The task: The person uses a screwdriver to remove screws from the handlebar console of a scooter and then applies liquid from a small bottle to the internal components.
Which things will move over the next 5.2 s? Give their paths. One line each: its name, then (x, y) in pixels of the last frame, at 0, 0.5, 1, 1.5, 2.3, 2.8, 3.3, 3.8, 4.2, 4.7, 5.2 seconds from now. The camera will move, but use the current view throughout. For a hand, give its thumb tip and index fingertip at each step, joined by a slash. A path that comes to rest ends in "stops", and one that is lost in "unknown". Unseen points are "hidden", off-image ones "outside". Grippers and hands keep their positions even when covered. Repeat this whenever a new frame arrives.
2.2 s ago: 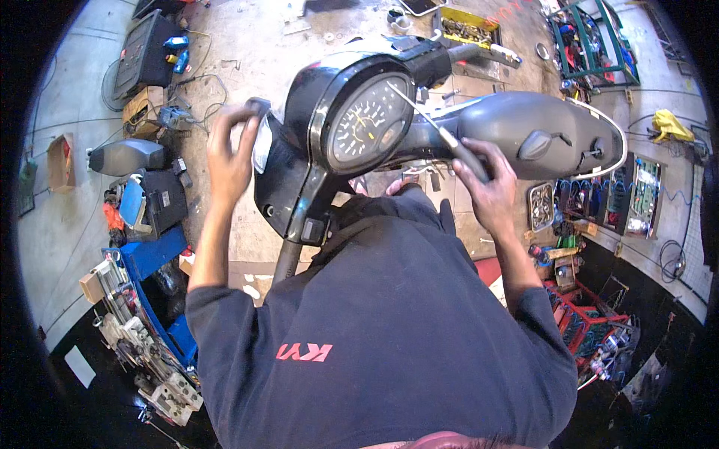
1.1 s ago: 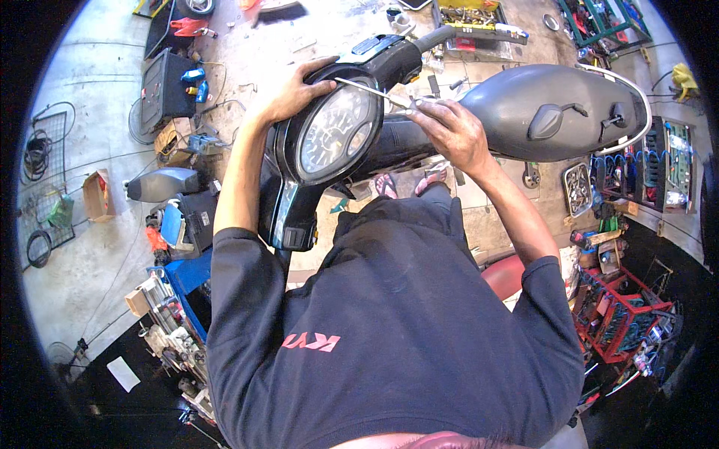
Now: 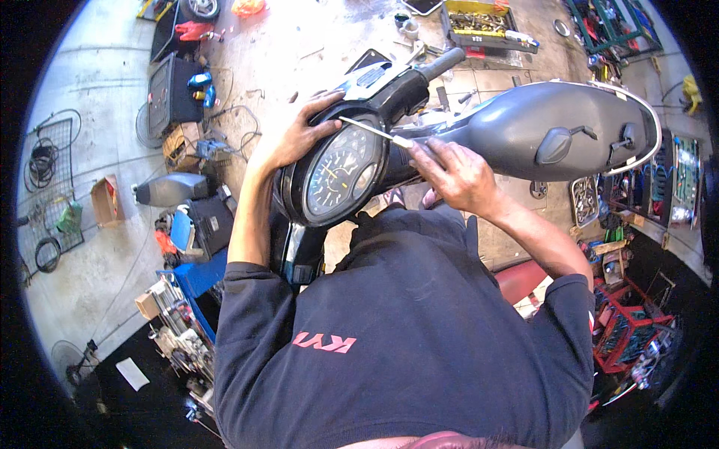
long screwdriver with dark handle: (400, 141) (397, 142) (397, 144) (400, 146) (463, 89) (421, 79) (425, 85) (422, 91) (408, 93) (414, 109) (422, 107)
left hand: (336, 127)/(339, 94) (339, 126)/(344, 93) (339, 127)/(348, 94) (342, 128)/(352, 94) (375, 60)/(372, 54) (391, 88)/(399, 74) (387, 92)/(394, 76) (395, 79)/(398, 74) (392, 78)/(390, 77) (376, 86)/(370, 83) (378, 96)/(385, 79)
right hand: (425, 169)/(417, 147) (428, 170)/(417, 146) (415, 170)/(419, 147) (416, 167)/(417, 146) (434, 109)/(447, 101) (404, 108)/(422, 87) (406, 103)/(419, 92) (404, 103)/(419, 95) (408, 104)/(418, 95) (398, 111)/(411, 98) (395, 105)/(410, 95)

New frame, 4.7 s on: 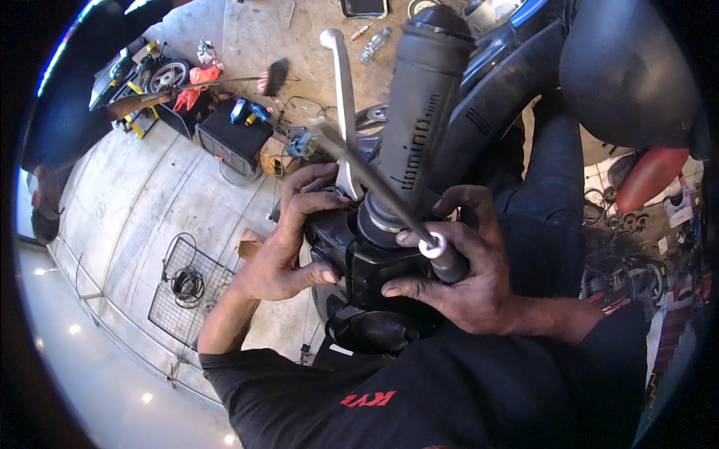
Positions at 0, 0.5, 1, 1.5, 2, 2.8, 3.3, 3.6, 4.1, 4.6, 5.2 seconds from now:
long screwdriver with dark handle: (427, 238) (436, 235) (494, 230) (495, 278) (413, 282) (362, 275) (337, 280) (390, 263) (229, 317) (191, 325) hidden
left hand: (339, 284)/(338, 203) (356, 283)/(346, 196) (255, 215)/(282, 157) (258, 146)/(318, 102) (319, 136)/(339, 104) (319, 142)/(316, 122) (345, 197)/(329, 168) (358, 265)/(314, 189) (365, 262)/(321, 172) (362, 261)/(317, 176) (372, 264)/(342, 216)
right hand: (395, 290)/(406, 237) (386, 284)/(401, 233) (437, 250)/(474, 213) (449, 222)/(464, 207) (369, 230)/(367, 232) (334, 218)/(321, 229) (321, 233)/(284, 266) (376, 291)/(403, 200) (239, 285)/(250, 274) (188, 288)/(234, 292) unknown

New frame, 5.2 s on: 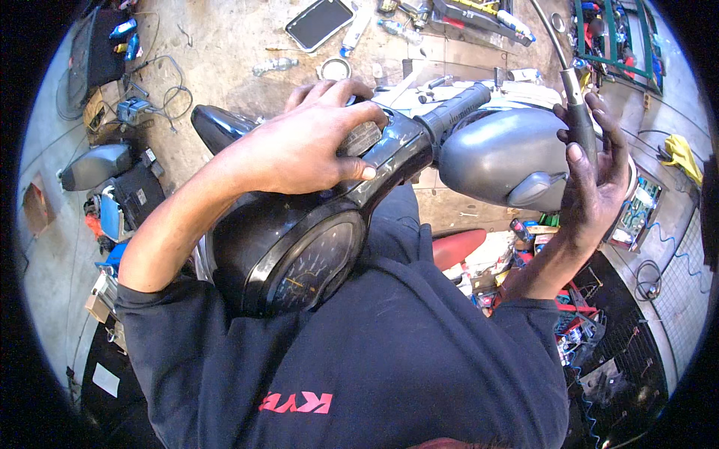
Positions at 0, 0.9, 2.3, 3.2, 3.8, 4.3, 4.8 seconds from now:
long screwdriver with dark handle: (571, 85) (450, 76) (362, 71) hidden hidden hidden hidden
left hand: (359, 176)/(375, 123) (369, 158)/(382, 125) (399, 157)/(337, 113) (386, 196)/(360, 172) (356, 194)/(356, 183) (344, 201)/(351, 193) (365, 189)/(367, 165)
right hand: (573, 145)/(592, 105) (429, 88)/(431, 69) (339, 5)/(350, 22) (332, 11)/(339, 18) outside outside/(377, 2) outside

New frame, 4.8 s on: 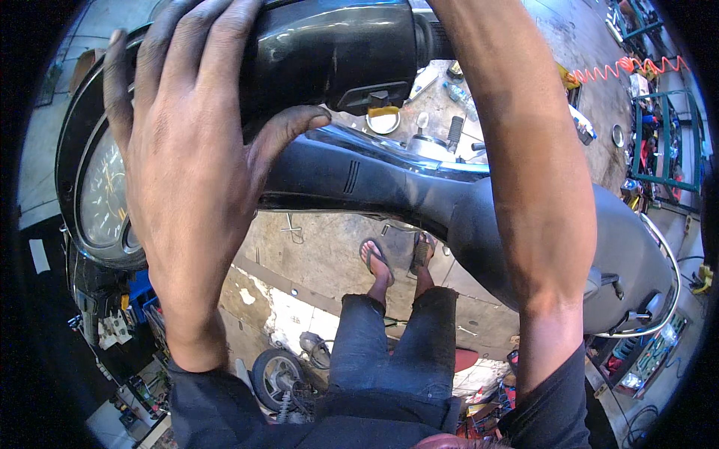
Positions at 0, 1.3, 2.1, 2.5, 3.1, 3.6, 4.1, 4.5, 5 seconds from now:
long screwdriver with dark handle: hidden hidden hidden hidden hidden hidden (563, 168) (522, 191) (432, 229)
left hand: (282, 109)/outside (298, 96)/outside (299, 88)/outside (296, 85)/outside (290, 93)/outside (265, 107)/outside (377, 190)/(388, 147) (329, 274)/(317, 270) (272, 288)/(263, 281)

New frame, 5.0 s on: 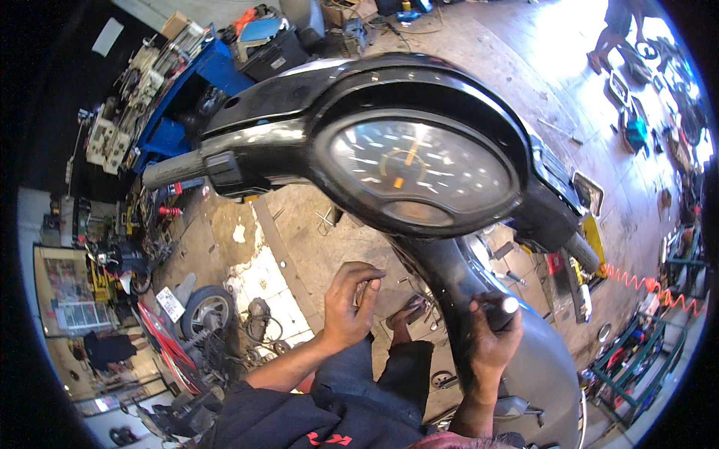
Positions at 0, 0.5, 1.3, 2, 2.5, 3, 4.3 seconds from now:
long screwdriver with dark handle: (500, 313) (425, 279) (319, 170) (439, 73) (438, 63) (434, 51) (318, 60)
left hand: (378, 281)/(378, 272) (267, 208)/(205, 154) (273, 181)/(243, 106) (282, 174)/(248, 107) (280, 173)/(242, 101) (261, 134)/(240, 97) (254, 116)/(243, 105)
right hand: (472, 303)/(486, 299) (396, 255)/(414, 211) (331, 183)/(310, 94) (402, 112)/(411, 39) (408, 105)/(424, 61) (393, 106)/(412, 65) (315, 102)/(326, 81)

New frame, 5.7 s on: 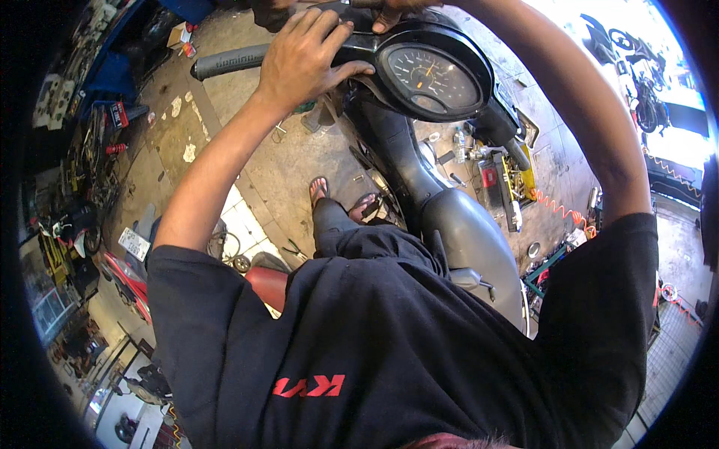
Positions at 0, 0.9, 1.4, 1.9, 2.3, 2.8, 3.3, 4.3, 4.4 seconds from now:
left hand: (367, 70)/(351, 26) (360, 65)/(347, 29) (346, 66)/(293, 32) (328, 27)/(308, 20) (322, 21)/(306, 16) (315, 35)/(309, 27) (316, 42)/(311, 25) (317, 42)/(312, 48) (315, 36)/(310, 41)
right hand: (383, 34)/(389, 9) (377, 37)/(338, 7) (368, 46)/(329, 20) (369, 39)/(327, 6) (370, 36)/outside unknown

